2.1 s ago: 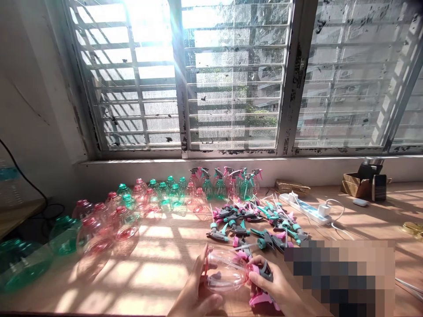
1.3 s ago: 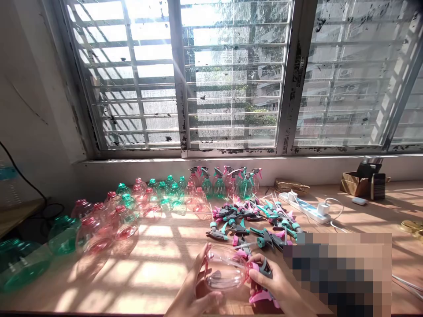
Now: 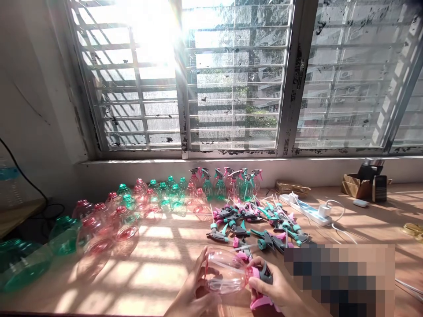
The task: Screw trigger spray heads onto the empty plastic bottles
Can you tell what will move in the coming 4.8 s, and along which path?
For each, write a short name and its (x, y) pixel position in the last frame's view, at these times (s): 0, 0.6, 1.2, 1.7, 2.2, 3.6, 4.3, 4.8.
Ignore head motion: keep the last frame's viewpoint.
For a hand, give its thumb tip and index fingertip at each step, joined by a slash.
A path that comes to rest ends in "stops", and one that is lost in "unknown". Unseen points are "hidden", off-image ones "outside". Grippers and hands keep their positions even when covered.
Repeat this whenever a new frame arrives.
left hand: (214, 293)/(205, 248) (213, 295)/(208, 249) (212, 279)/(210, 250) (216, 294)/(204, 246) (215, 289)/(206, 246) (216, 291)/(208, 248) (216, 293)/(206, 246) unknown

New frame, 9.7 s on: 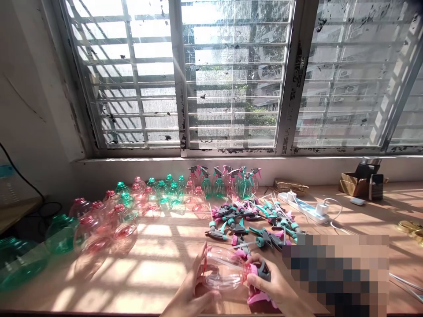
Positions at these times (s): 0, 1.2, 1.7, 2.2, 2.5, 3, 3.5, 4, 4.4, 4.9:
left hand: (214, 291)/(204, 246) (215, 293)/(207, 245) (213, 290)/(204, 245) (212, 278)/(210, 248) (214, 286)/(206, 247) (214, 290)/(206, 245) (213, 290)/(205, 245) (212, 291)/(205, 246) stops

